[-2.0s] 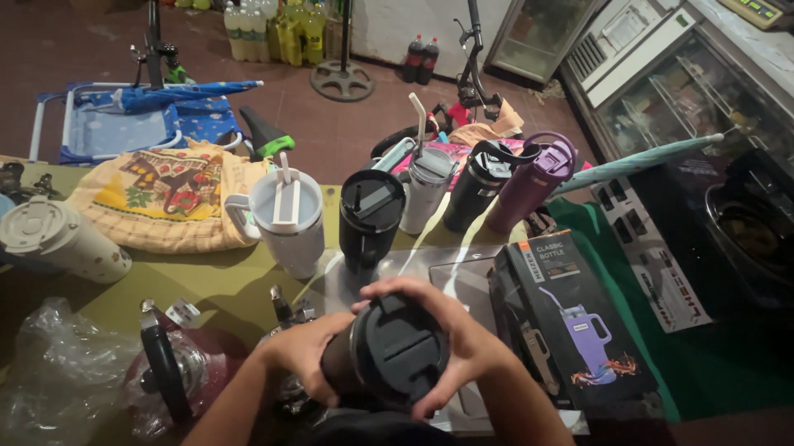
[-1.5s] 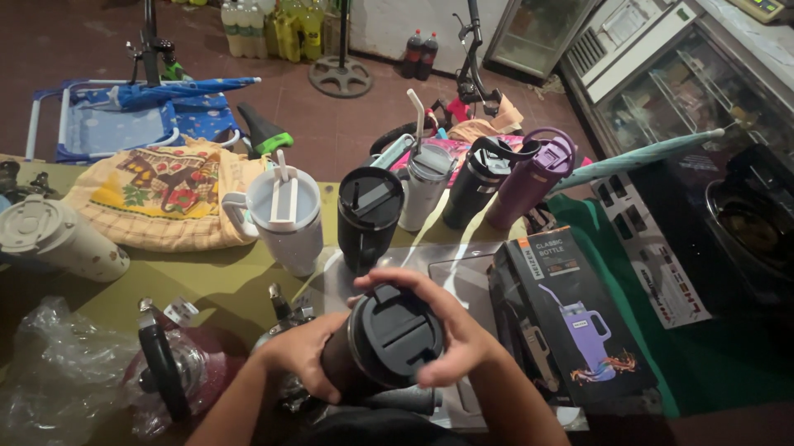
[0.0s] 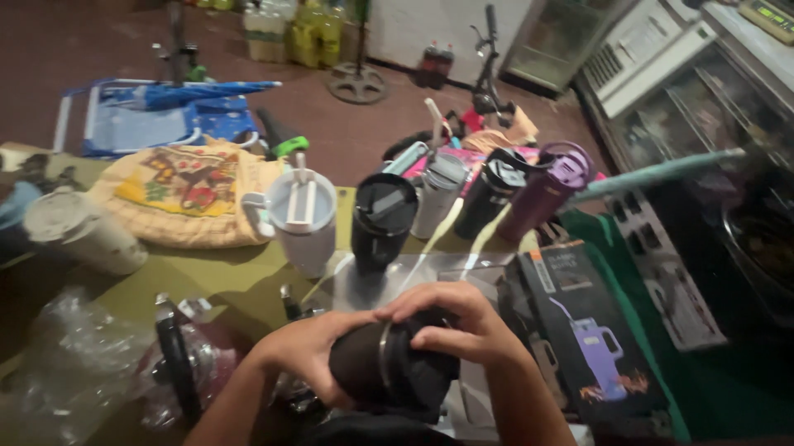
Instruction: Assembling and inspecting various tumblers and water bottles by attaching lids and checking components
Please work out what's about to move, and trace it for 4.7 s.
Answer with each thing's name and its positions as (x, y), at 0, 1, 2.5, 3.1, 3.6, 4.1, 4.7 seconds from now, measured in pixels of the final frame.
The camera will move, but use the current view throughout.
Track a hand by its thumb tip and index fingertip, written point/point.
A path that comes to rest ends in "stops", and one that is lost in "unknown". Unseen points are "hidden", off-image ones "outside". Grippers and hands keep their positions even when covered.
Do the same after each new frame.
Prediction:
black tumbler with flip lid: (391, 365) (474, 193) (362, 192) (366, 193) (365, 186) stops
left hand: (348, 402)/(396, 325) (330, 319)/(317, 281) (260, 340)/(251, 312) (253, 341)/(243, 313) (261, 345)/(251, 315) (298, 359)/(294, 329) (317, 363)/(310, 331)
right hand: (411, 339)/(396, 320) (488, 236)/(563, 129) (368, 218)/(352, 179) (374, 214)/(356, 183) (397, 127)/(392, 112) (414, 371)/(408, 331) (432, 420)/(422, 366)

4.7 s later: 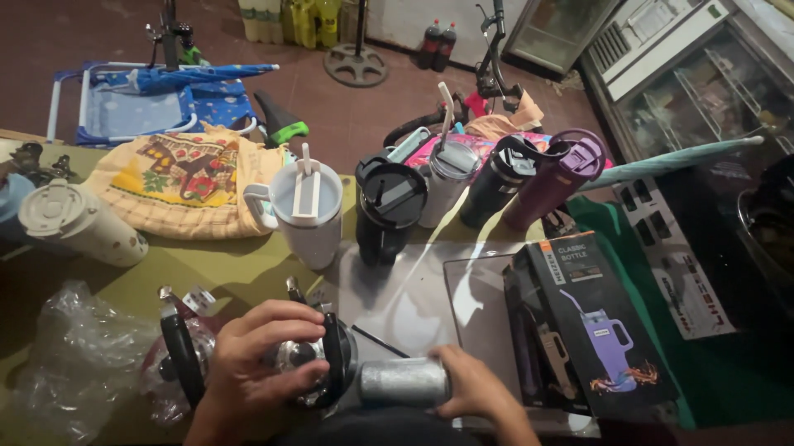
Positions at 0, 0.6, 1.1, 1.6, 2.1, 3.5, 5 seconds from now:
silver tumbler with grey lid: (403, 382) (425, 314) (408, 326) (397, 312) (374, 349) (313, 166) hidden
left hand: (327, 365)/(319, 332) (406, 382)/(396, 283) (408, 371)/(393, 284) (398, 396)/(404, 287) (367, 412)/(389, 288) (314, 188)/(318, 148) (158, 210)/(167, 211)
right hand: (440, 411)/(429, 358) (422, 365)/(463, 259) (405, 390)/(430, 280) (397, 368)/(400, 308) unknown

